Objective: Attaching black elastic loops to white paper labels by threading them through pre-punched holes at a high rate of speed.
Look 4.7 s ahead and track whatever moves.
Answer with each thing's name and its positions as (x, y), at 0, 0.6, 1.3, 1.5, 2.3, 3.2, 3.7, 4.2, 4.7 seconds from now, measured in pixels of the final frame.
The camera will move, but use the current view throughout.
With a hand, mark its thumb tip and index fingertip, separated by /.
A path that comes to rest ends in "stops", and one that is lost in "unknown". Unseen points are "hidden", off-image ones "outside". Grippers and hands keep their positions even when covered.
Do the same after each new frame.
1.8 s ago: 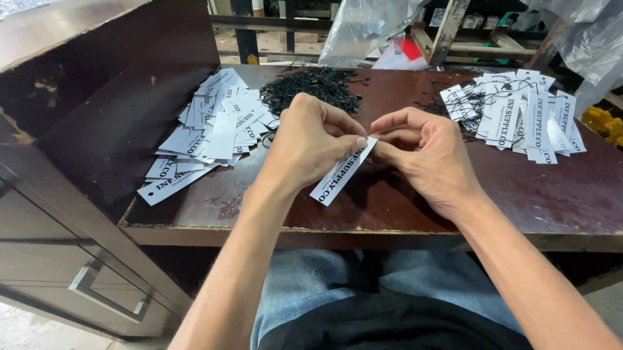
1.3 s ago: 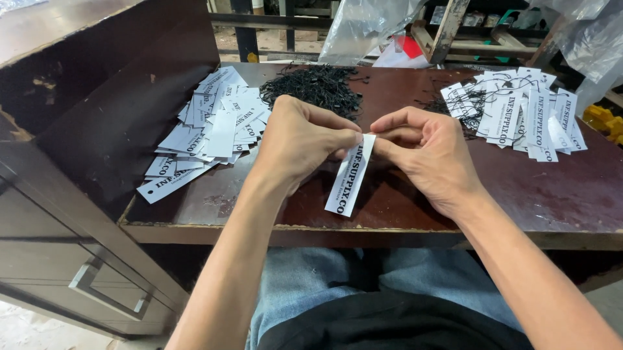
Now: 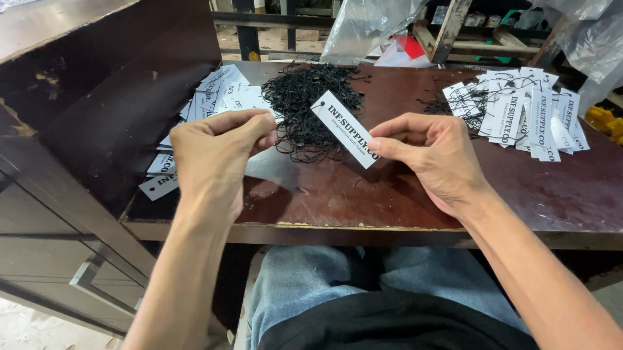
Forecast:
white printed paper label: (346, 129) (353, 122) (372, 111) (377, 107) (531, 102) stops
black elastic string: (297, 112) (280, 119) (295, 111) (356, 83) (515, 80) hidden hidden hidden hidden
black elastic string: hidden hidden hidden hidden hidden hidden (357, 128) (353, 143) (341, 133)
left hand: (276, 119)/(274, 115) (234, 131)/(233, 133) (227, 143)/(231, 141) (239, 141)/(237, 137) (238, 149)/(234, 144) (291, 148)/(298, 152) (315, 134)/(325, 134) (351, 118)/(356, 134) (297, 109)/(291, 121)
right hand: (370, 148)/(370, 136) (376, 140)/(377, 129) (391, 129)/(394, 119) (393, 127)/(397, 117) (532, 109)/(537, 106) (379, 133)/(377, 130) (366, 127)/(367, 122) (345, 148)/(347, 158) (382, 150)/(376, 156)

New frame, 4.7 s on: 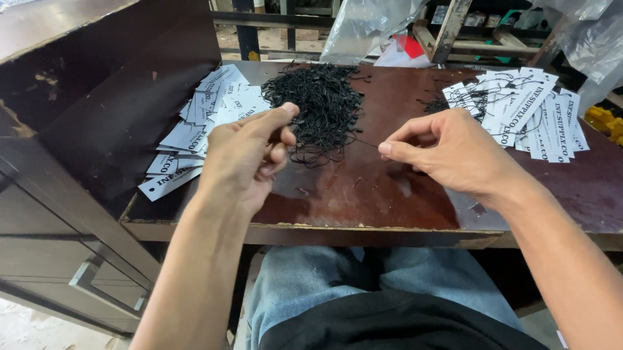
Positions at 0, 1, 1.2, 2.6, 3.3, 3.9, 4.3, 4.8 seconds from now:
white printed paper label: hidden hidden hidden (225, 128) (254, 134) (315, 152) (320, 152) (326, 150)
black elastic string: (341, 133) (336, 158) (339, 149) (336, 159) (333, 158) (334, 161) (336, 162) (347, 157)
left hand: (297, 109)/(291, 121) (309, 125)/(315, 133) (334, 130)/(350, 149) (222, 141)/(210, 122) (232, 135)/(241, 116) (318, 163)/(315, 125) (337, 154)/(315, 116) (344, 169)/(328, 128)
right hand: (382, 151)/(376, 156) (382, 144)/(378, 136) (335, 153)/(329, 139) (341, 140)/(339, 122) (341, 145)/(334, 138) (337, 144)/(330, 137) (339, 143)/(330, 136) (346, 136)/(341, 128)

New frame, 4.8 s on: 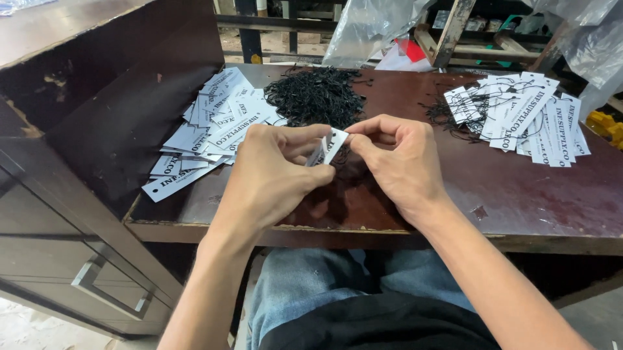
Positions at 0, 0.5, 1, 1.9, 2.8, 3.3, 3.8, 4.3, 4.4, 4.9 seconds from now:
white printed paper label: (328, 153) (330, 152) (327, 163) (319, 167) (323, 172) (311, 151) (308, 142) (345, 129) (356, 127) (390, 123)
black elastic string: (349, 160) (349, 162) (348, 162) (345, 155) (350, 157) (337, 164) (339, 154) (297, 112) (297, 114) (297, 108)
left hand: (346, 171)/(330, 131) (330, 173)/(340, 128) (337, 169)/(343, 132) (342, 140)/(343, 127) (336, 140)/(347, 141) (303, 115)/(304, 107) (292, 112)/(295, 103) (272, 111)/(271, 100) (262, 109)/(262, 100) (233, 117)/(229, 107)
right hand: (348, 139)/(343, 131) (343, 139)/(339, 139) (338, 138)/(336, 133) (335, 139)/(334, 138) (341, 138)/(334, 139) (331, 138)/(332, 150) (317, 169)/(319, 151) (372, 143)/(365, 130) (381, 140)/(375, 126) (412, 134)/(408, 125)

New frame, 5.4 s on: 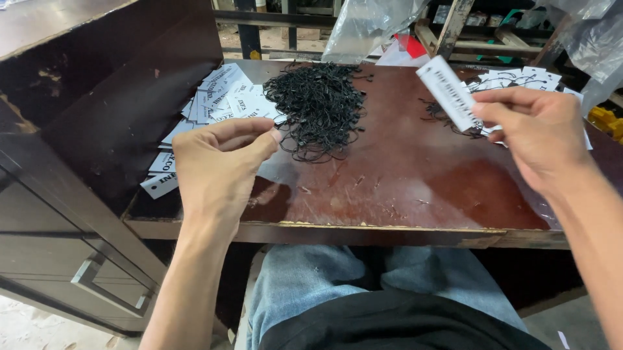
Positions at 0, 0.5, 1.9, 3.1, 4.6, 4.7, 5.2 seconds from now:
white printed paper label: (449, 94) (544, 104) (541, 128) stops
black elastic string: (421, 72) (526, 82) hidden hidden hidden hidden hidden
black elastic string: hidden hidden (359, 137) (336, 130) (337, 161) (337, 161) (347, 159)
left hand: (282, 132)/(279, 126) (279, 134)/(280, 132) (347, 134)/(361, 152) (275, 96)/(262, 98) (338, 138)/(350, 140) (332, 134)/(343, 135) (253, 131)/(242, 113)
right hand: (471, 113)/(472, 100) (553, 108)/(561, 107) (364, 135)/(369, 131) (390, 157)/(389, 156) (330, 137)/(330, 135) (335, 137)/(334, 135) (350, 145)/(357, 142)

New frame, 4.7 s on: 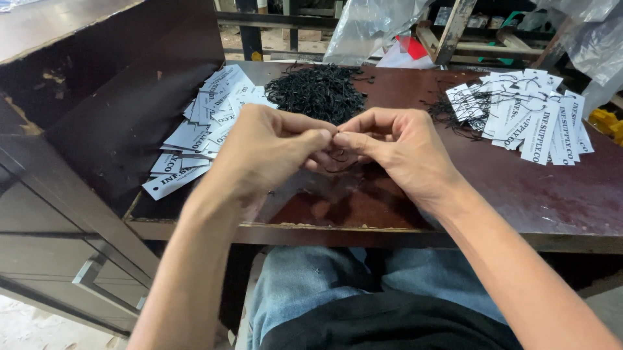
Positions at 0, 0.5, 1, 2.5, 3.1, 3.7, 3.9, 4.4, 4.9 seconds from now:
white printed paper label: hidden hidden (245, 117) (338, 173) (334, 172) (329, 143) (324, 139) (373, 123) (434, 100)
black elastic string: (338, 163) (348, 161) (346, 161) (356, 162) (356, 160) (296, 150) (294, 150) (311, 108) (403, 77)
left hand: (333, 136)/(343, 137) (254, 132)/(243, 115) (243, 138)/(240, 110) (357, 141)/(362, 139) (353, 141)/(349, 147) (310, 110)/(306, 112) (304, 109)/(298, 112) (273, 116)/(270, 122) (293, 135)/(291, 138)
right hand: (335, 139)/(335, 138) (350, 147)/(358, 144) (348, 147)/(355, 138) (348, 140)/(354, 122) (347, 137)/(353, 119) (334, 168)/(336, 166) (335, 171)/(336, 163) (391, 155)/(389, 141) (445, 131)/(451, 123)

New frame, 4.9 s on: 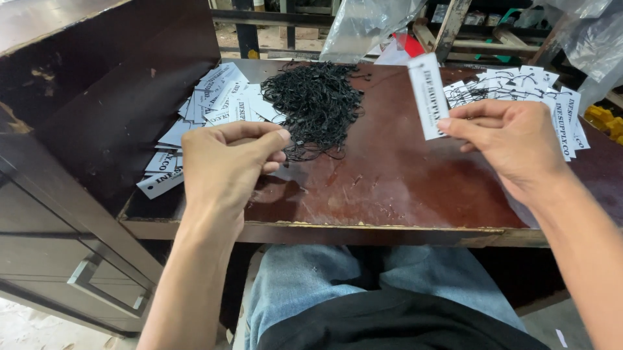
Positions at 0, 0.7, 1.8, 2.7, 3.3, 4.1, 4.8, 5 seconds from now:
white printed paper label: (429, 96) (536, 101) stops
black elastic string: (399, 74) (508, 82) hidden hidden hidden hidden hidden hidden
black elastic string: hidden hidden (323, 146) (352, 140) (348, 134) (371, 143) stops
white printed paper label: hidden hidden hidden hidden hidden (239, 116) (249, 107) (251, 106)
left hand: (289, 132)/(287, 135) (290, 142)/(290, 144) (303, 140)/(315, 142) (323, 170)/(334, 191) (292, 162)/(299, 178) (256, 124)/(218, 109) (223, 108)/(218, 139) (227, 107)/(225, 120)
right hand: (442, 128)/(447, 120) (535, 104)/(551, 112) (331, 138)/(324, 135) (366, 120)/(372, 107) (396, 110)/(402, 100) (409, 114)/(414, 113) (406, 116)/(410, 113) (401, 121)/(403, 118)

